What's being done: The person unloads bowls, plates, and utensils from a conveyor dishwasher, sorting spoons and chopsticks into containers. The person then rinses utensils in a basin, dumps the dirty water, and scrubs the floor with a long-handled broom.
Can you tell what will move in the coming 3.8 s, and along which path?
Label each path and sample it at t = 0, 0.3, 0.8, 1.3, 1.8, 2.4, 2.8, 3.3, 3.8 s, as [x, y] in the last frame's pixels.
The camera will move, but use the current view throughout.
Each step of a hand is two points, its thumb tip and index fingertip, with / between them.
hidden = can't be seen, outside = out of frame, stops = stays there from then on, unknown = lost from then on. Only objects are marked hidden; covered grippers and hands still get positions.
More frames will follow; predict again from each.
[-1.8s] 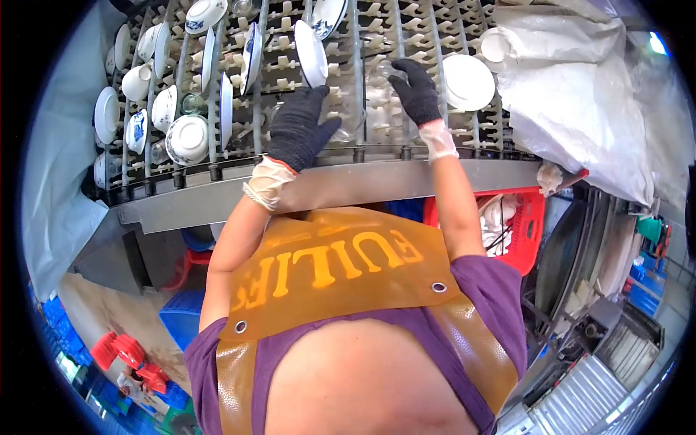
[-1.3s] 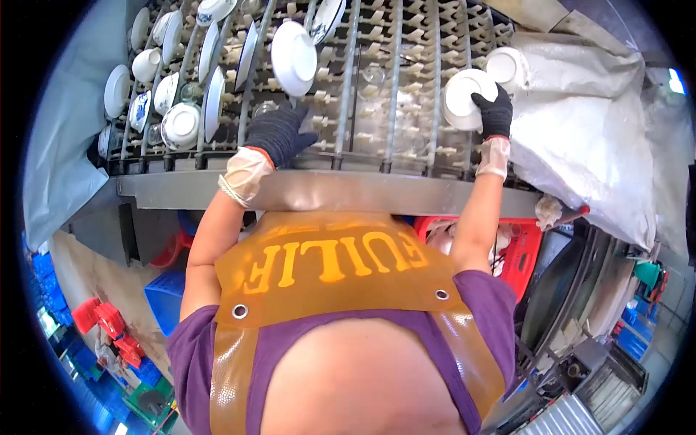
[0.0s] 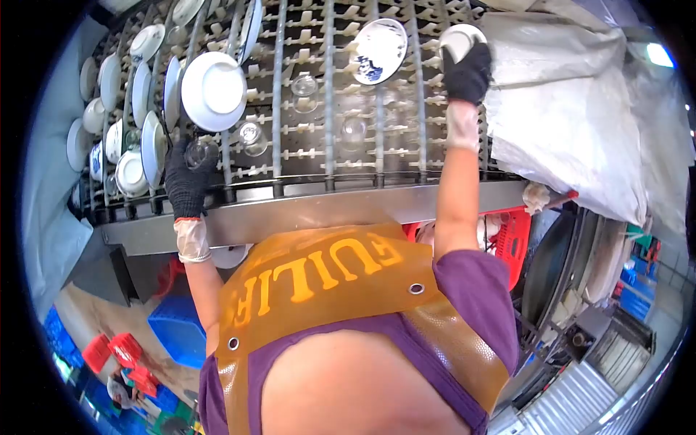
small patterned saucer: [461, 43] [450, 31] [431, 57] stops
small white bowl: hidden hidden [517, 245] [493, 240] [480, 232] [402, 121] stops
white cup: hidden hidden hidden [451, 240] [458, 238] [466, 236] [471, 235] [459, 235] [492, 183]
black chopsticks: hidden hidden hidden hidden [423, 175] [415, 193] [410, 204] [516, 213] hidden
clear drinking glass: [199, 153] [179, 163] hidden hidden hidden hidden hidden hidden hidden
left hand: [204, 155]/[187, 137] [197, 158]/[173, 147] [199, 153]/[185, 136] [306, 135]/[308, 106] [416, 249]/[432, 201] [351, 104]/[342, 93] [432, 160]/[430, 124] [498, 234]/[502, 222] [492, 187]/[496, 172]
right hand: [438, 55]/[469, 46] [459, 42]/[464, 27] [492, 160]/[496, 153] [480, 226]/[488, 223] [474, 258]/[482, 237] [465, 168]/[471, 158] [473, 235]/[480, 225] [463, 230]/[464, 225] [516, 219]/[530, 222]

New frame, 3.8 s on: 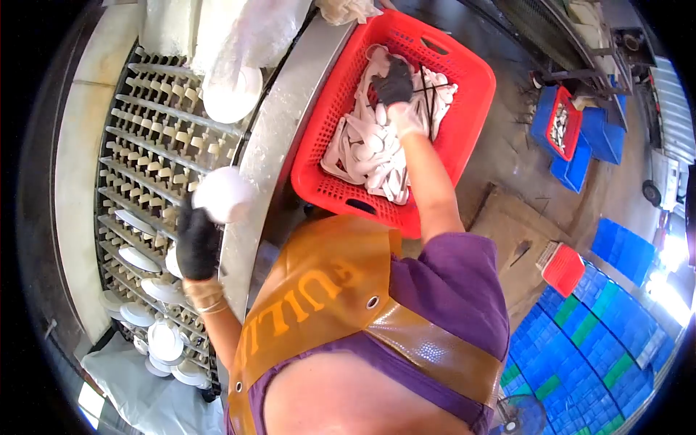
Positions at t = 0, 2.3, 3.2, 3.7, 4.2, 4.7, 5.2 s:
white cup: [223, 195] [181, 234] stops
black chopsticks: hidden [185, 239] [206, 237] [212, 224] [216, 213] [221, 194] [225, 186]
small patterned saucer: hidden [154, 65] [161, 98] [174, 95] stops
large patterned white plate: hidden [119, 106] [119, 106] [187, 108] [222, 123] stops
patterned bowl with orange stain: hidden hidden hidden hidden [221, 38] [209, 55] [223, 54]
left hand: [210, 219]/[204, 198] [176, 235]/[175, 219] [196, 237]/[193, 223] [198, 221]/[196, 207] [202, 209]/[199, 194] [206, 190]/[204, 174] [211, 179]/[209, 163]
right hand: [370, 81]/[386, 59] [210, 179]/[197, 179] [161, 91]/[159, 93] [190, 93]/[191, 85] [244, 40]/[244, 26] [213, 53]/[215, 44] [271, 34]/[258, 19]

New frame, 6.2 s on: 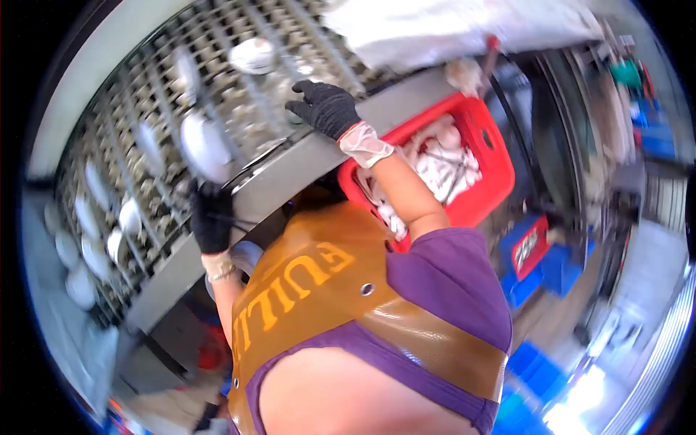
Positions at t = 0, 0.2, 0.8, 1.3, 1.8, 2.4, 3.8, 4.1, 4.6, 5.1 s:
black chopsticks: [215, 215] [214, 215] [206, 216] [228, 209] [248, 204] [271, 181] hidden hidden hidden hidden
white cup: [448, 137] [448, 137] [442, 133] [317, 75] [294, 76] stops
bunch of black chopsticks: hidden [462, 162] [462, 162] [462, 162] [465, 159] [444, 177] hidden hidden hidden hidden
blue-patterned white bowl: hidden hidden hidden hidden hidden [376, 54] [376, 54] [359, 59] [325, 62] [321, 43]
left hand: [192, 196]/[195, 180] [194, 196]/[196, 176] [188, 197]/[187, 186] [203, 187]/[211, 190] [226, 178]/[235, 177] [260, 154]/[268, 142] [359, 147]/[358, 135] [292, 159]/[289, 143] [276, 169]/[267, 154] [286, 137]/[284, 129]
right hand: [300, 105]/[309, 89] [431, 111]/[434, 107] [443, 123]/[446, 120] [337, 86]/[351, 63] [468, 153]/[480, 152] [433, 184]/[438, 186] [584, 141]/[581, 127] [382, 66]/[392, 48] [341, 84]/[346, 80] [268, 65]/[257, 50]

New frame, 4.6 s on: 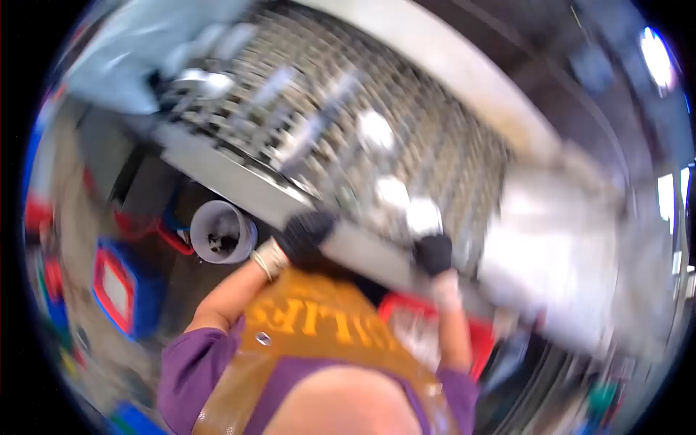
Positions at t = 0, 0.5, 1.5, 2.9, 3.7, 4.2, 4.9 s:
blue-patterned white bowl: [424, 216] [447, 200] stops
left hand: [329, 233]/[337, 219] [363, 230]/[369, 224] [395, 238]/[396, 232] [426, 229]/[433, 222] [422, 248]/[433, 239] [432, 265]/[434, 243] [468, 258]/[470, 248]
right hand: [418, 242]/[422, 243] [402, 176]/[409, 159] [408, 182]/[412, 163] [503, 222]/[519, 211] [519, 261]/[531, 248] [525, 238]/[530, 233] [515, 263]/[526, 254]

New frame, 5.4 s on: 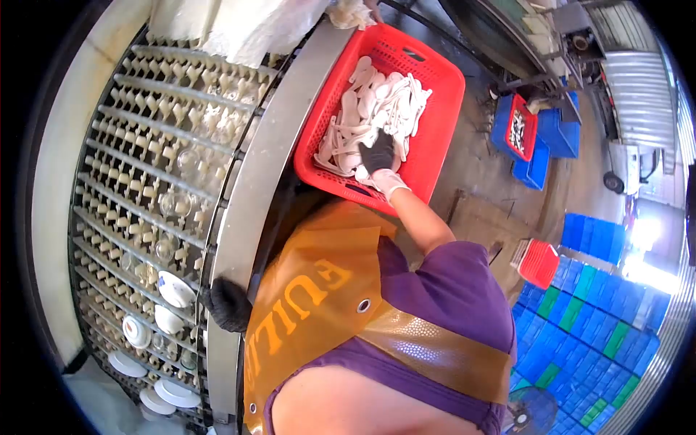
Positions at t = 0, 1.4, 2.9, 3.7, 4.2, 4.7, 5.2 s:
white rice bowl: hidden hidden [128, 62] [135, 75] [135, 164] stops
white rice bowl: hidden hidden hidden hidden [121, 131] [136, 126] [136, 126]
left hand: [220, 284]/[214, 282] [216, 270]/[206, 268] [210, 258]/[204, 258] [217, 242]/[207, 242] [225, 236]/[218, 238] [239, 224]/[239, 228] [363, 290]/[363, 288]
right hand: [356, 144]/[376, 127] [289, 92]/[287, 86] [199, 97]/[190, 88] [124, 71]/[123, 64] [122, 125]/[112, 126] [177, 213]/[162, 213] [216, 229]/[206, 215]

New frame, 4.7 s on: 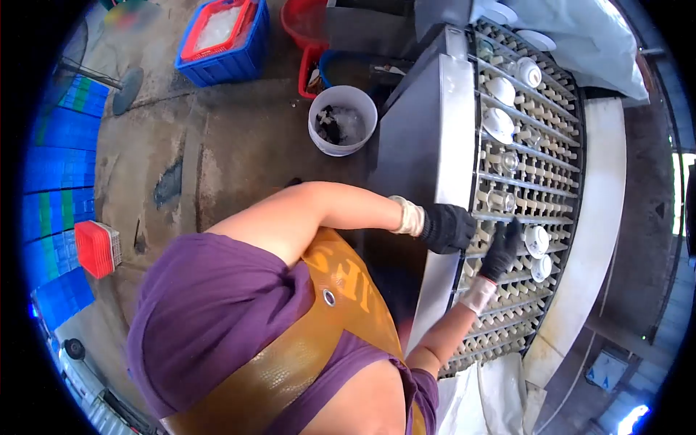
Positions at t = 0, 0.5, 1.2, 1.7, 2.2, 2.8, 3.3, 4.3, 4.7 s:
white plastic bucket: [343, 121] [343, 121] [343, 121] [340, 131] [343, 148] [313, 121] stops
blue plastic basin: [348, 70] [348, 70] [348, 70] [348, 70] [348, 70] [348, 70] [348, 70] [333, 71] [350, 79]
left hand: [456, 246]/[455, 242] [267, 159]/[266, 159] [246, 139]/[247, 141] [257, 151]/[259, 150] [256, 147]/[259, 149] [256, 132]/[261, 135] [256, 130]/[262, 133] [284, 118]/[285, 117] [325, 87]/[329, 86]
right hand: [505, 228]/[516, 223] [469, 224]/[478, 230] [321, 109]/[320, 105] [355, 104]/[359, 97] [368, 126]/[373, 121] [311, 136]/[314, 134] [340, 131]/[344, 126] [325, 104]/[325, 98] [376, 118]/[380, 114]

